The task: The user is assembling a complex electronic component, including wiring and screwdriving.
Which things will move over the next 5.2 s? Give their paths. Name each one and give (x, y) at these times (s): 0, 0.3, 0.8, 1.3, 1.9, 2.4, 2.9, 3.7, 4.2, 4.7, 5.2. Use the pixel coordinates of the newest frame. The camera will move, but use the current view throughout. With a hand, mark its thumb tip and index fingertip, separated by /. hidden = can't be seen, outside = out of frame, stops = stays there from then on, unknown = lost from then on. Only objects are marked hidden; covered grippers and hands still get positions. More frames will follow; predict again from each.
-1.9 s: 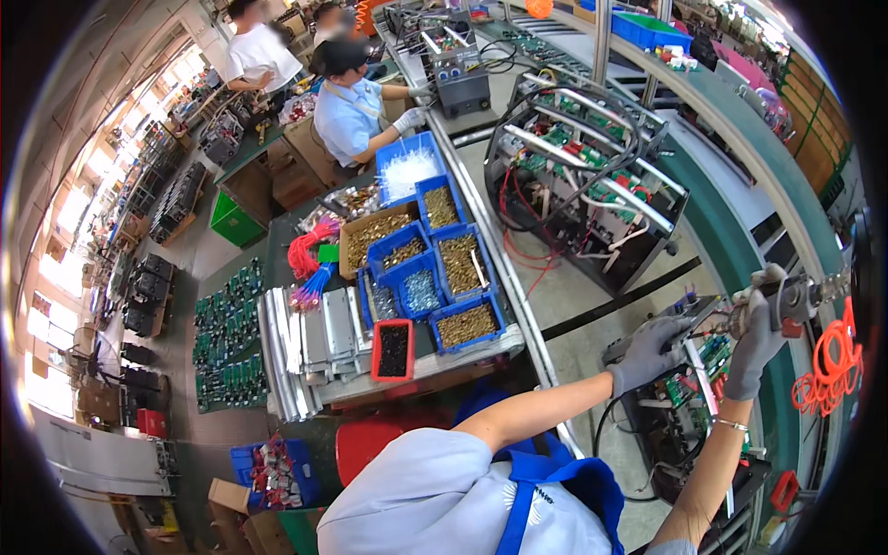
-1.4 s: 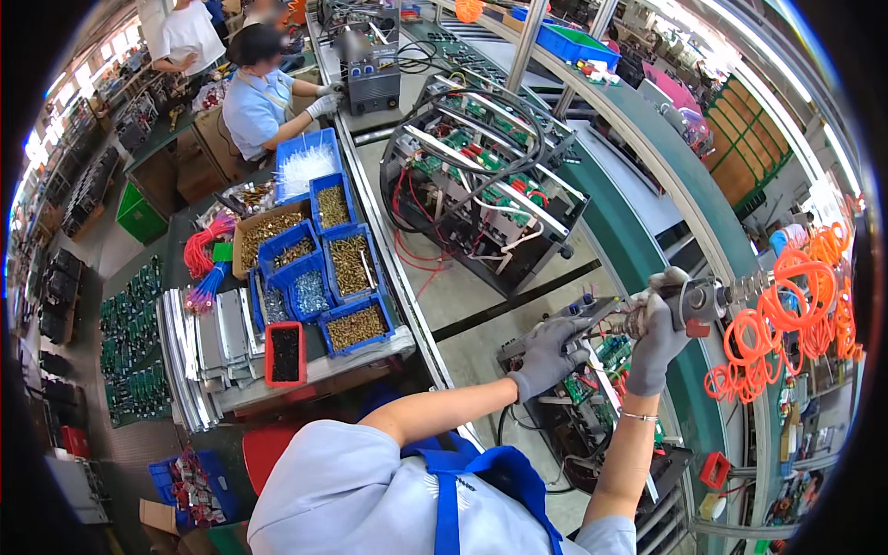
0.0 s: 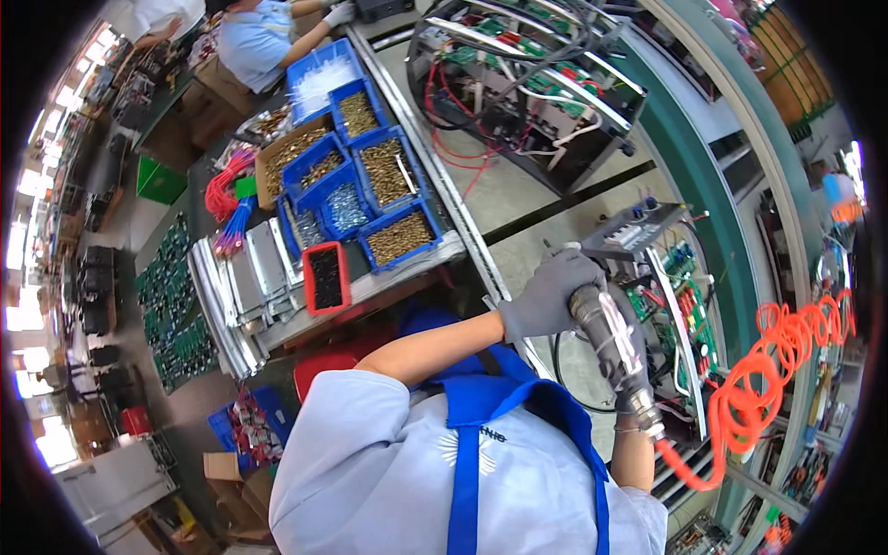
pneumatic screwdriver: (605, 333) (545, 312) (515, 297) (580, 373) (618, 468) (618, 466) (622, 461) (624, 456) (622, 455) (623, 457) (591, 426)
orange coiled air hose: (763, 375) (735, 347) (724, 347) (717, 436) (678, 488) (683, 466) (684, 454) (683, 440) (689, 436) (689, 445) (686, 447)
left hand: (592, 313)/(603, 289) (467, 245)/(474, 224) (341, 224)/(339, 218) (331, 197)/(331, 194) (639, 345)/(642, 342) (716, 382)/(715, 385) (704, 385)/(700, 388) (697, 388)/(693, 386) (697, 386)/(693, 390) (704, 384)/(702, 387) (708, 280)/(712, 283)
right hand: (601, 320)/(593, 306) (559, 318)/(534, 315) (512, 310)/(501, 306) (563, 401)/(563, 367) (598, 484)/(623, 453) (602, 476)/(627, 454) (607, 470)/(630, 447) (616, 475)/(624, 441) (617, 472)/(625, 440) (617, 471)/(629, 442) (575, 450)/(598, 406)

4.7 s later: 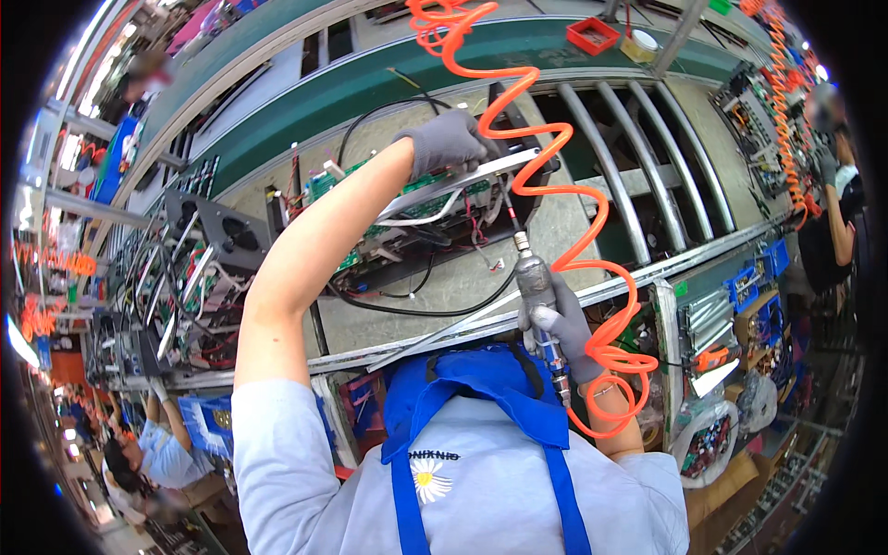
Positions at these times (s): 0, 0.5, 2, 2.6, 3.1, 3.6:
pneumatic screwdriver: (536, 289) (464, 336) (412, 335) (412, 335) (419, 330) (404, 338)
orange coiled air hose: (555, 180) (547, 192) (522, 232) (524, 235) (529, 239) (521, 248)
left hand: (478, 151)/(489, 151) (316, 184)/(335, 165) (347, 206)/(363, 192) (354, 217)/(371, 209) (353, 219)/(366, 213) (346, 221)/(365, 207)
right hand: (536, 313)/(531, 267) (468, 375)/(458, 313) (396, 370)/(417, 309) (398, 369)/(417, 309) (403, 368)/(421, 304) (396, 366)/(404, 316)

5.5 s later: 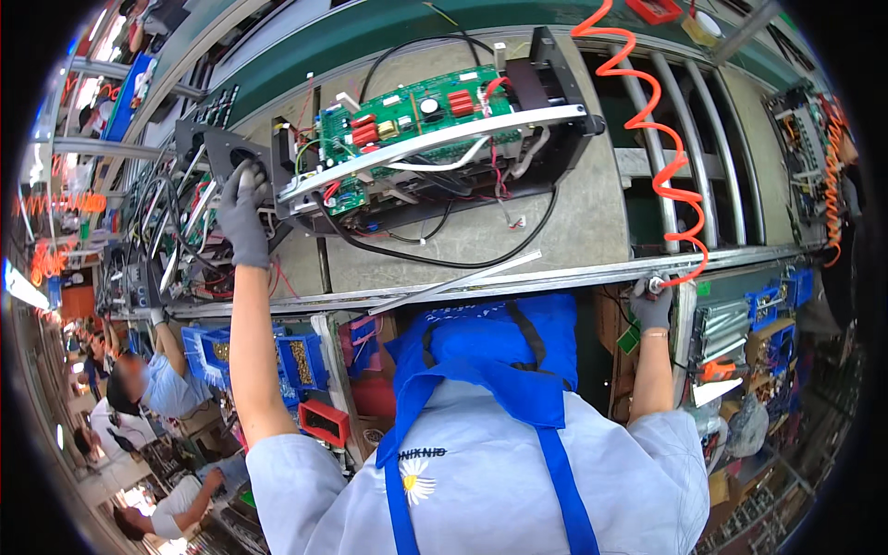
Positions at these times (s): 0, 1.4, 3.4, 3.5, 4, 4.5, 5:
open electronic chassis with green circuit board: (430, 142) (415, 107) (502, 82) (500, 83) (441, 114) (419, 138) (412, 138)
orange coiled air hose: (659, 146) (645, 115) stops
left hand: (245, 172)/(247, 162) (305, 171)/(326, 170) (420, 41)/(422, 38) (415, 47)/(418, 44) (350, 171)/(340, 151) (342, 218)/(334, 214) (405, 302)/(398, 285)
right hand: (663, 273)/(655, 273) (468, 26)/outside (534, 190)/(536, 184) (545, 191)/(548, 185) (589, 147)/(585, 134) (558, 92)/(548, 85) (530, 279)/(528, 267)

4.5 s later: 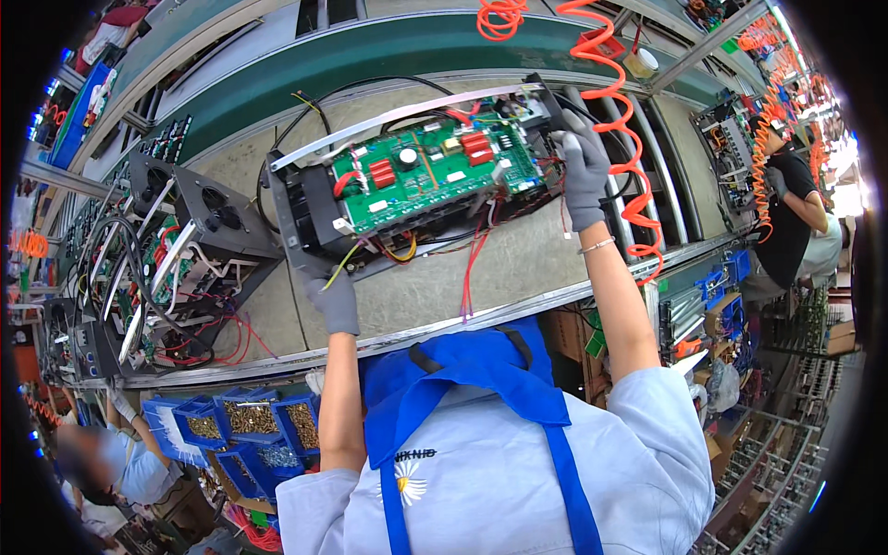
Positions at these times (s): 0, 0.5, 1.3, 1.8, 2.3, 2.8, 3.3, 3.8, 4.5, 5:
long silver metal rail: (465, 323) (462, 319) (521, 336) (574, 311) (506, 331) (496, 320) (500, 309) (441, 207) (441, 180) (398, 190)
left hand: (333, 262)/(321, 258) (402, 344)/(393, 328) (492, 239)/(471, 227) (483, 209)/(475, 214) (477, 243)/(465, 254) (342, 285)/(346, 268) (461, 337)/(449, 305) (437, 230)/(433, 196) (411, 205)/(406, 179) (408, 212)/(381, 175)
right hand: (568, 140)/(558, 132) (521, 305)/(518, 294) (599, 313)/(600, 309) (643, 316)/(644, 314) (568, 315)/(569, 307) (596, 299)/(598, 289) (574, 289)/(576, 283) (565, 197)/(570, 205) (551, 173)/(561, 134) (550, 218)/(565, 179)

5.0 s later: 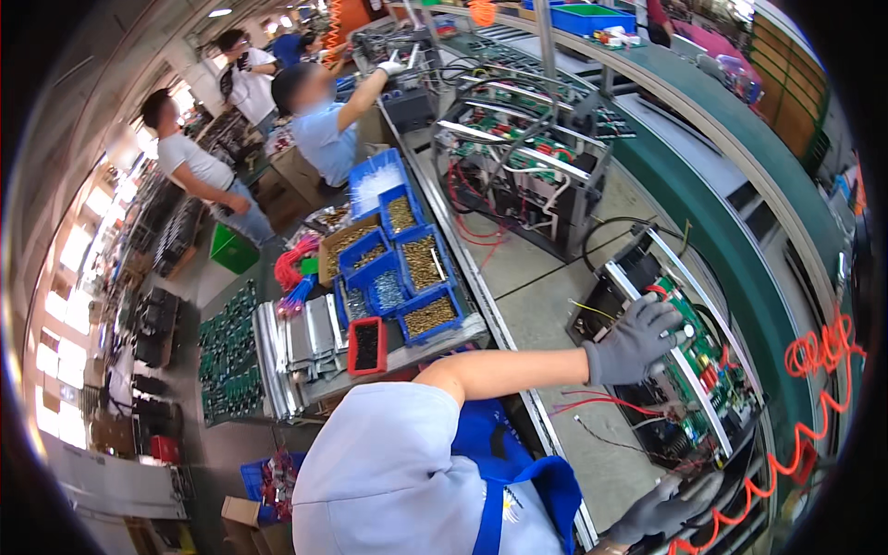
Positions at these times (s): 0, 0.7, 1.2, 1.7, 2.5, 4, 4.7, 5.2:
long silver metal rail: (676, 354) (682, 333) stops
red plastic stool: hidden (367, 443) (391, 458) (411, 447) (409, 458) hidden (388, 387) (388, 387)
left hand: (661, 368)/(683, 336) (398, 422)/(387, 426) (360, 436)/(342, 439) (376, 420)/(360, 421) (366, 424)/(356, 433) (528, 355)/(529, 347) (598, 312)/(595, 304) (573, 333)/(573, 319)
right hand: (683, 474)/(713, 470) (583, 439)/(599, 435) (595, 441)/(612, 440) (581, 429)/(603, 427) (583, 443)/(604, 440) (568, 426)/(588, 429) (574, 425)/(595, 427) (575, 431)/(593, 431)

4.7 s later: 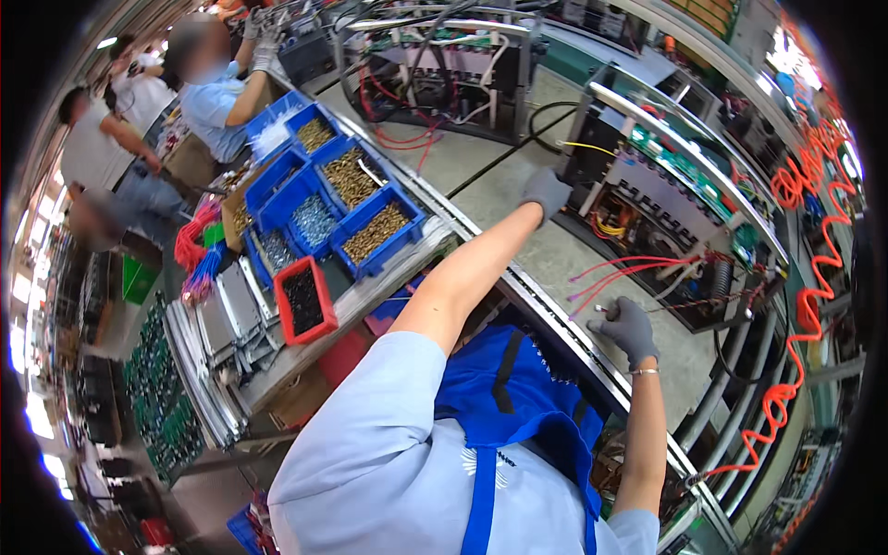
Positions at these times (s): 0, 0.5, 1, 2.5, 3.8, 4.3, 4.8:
long silver metal rail: (694, 153) (694, 153) (694, 153) (694, 153) (696, 169) (702, 171) (698, 180)
left hand: (572, 188)/(563, 184) (554, 215)/(547, 202) (332, 184)/(333, 184) (558, 206)/(564, 199) (587, 238)/(595, 238) (700, 227)/(695, 237) (732, 207)/(742, 195)
right hand: (592, 325)/(614, 321) (595, 332)/(615, 325) (599, 333)/(614, 323) (587, 215)/(585, 206) (637, 150)/(651, 131) (705, 259)/(713, 245) (743, 228)/(745, 226)

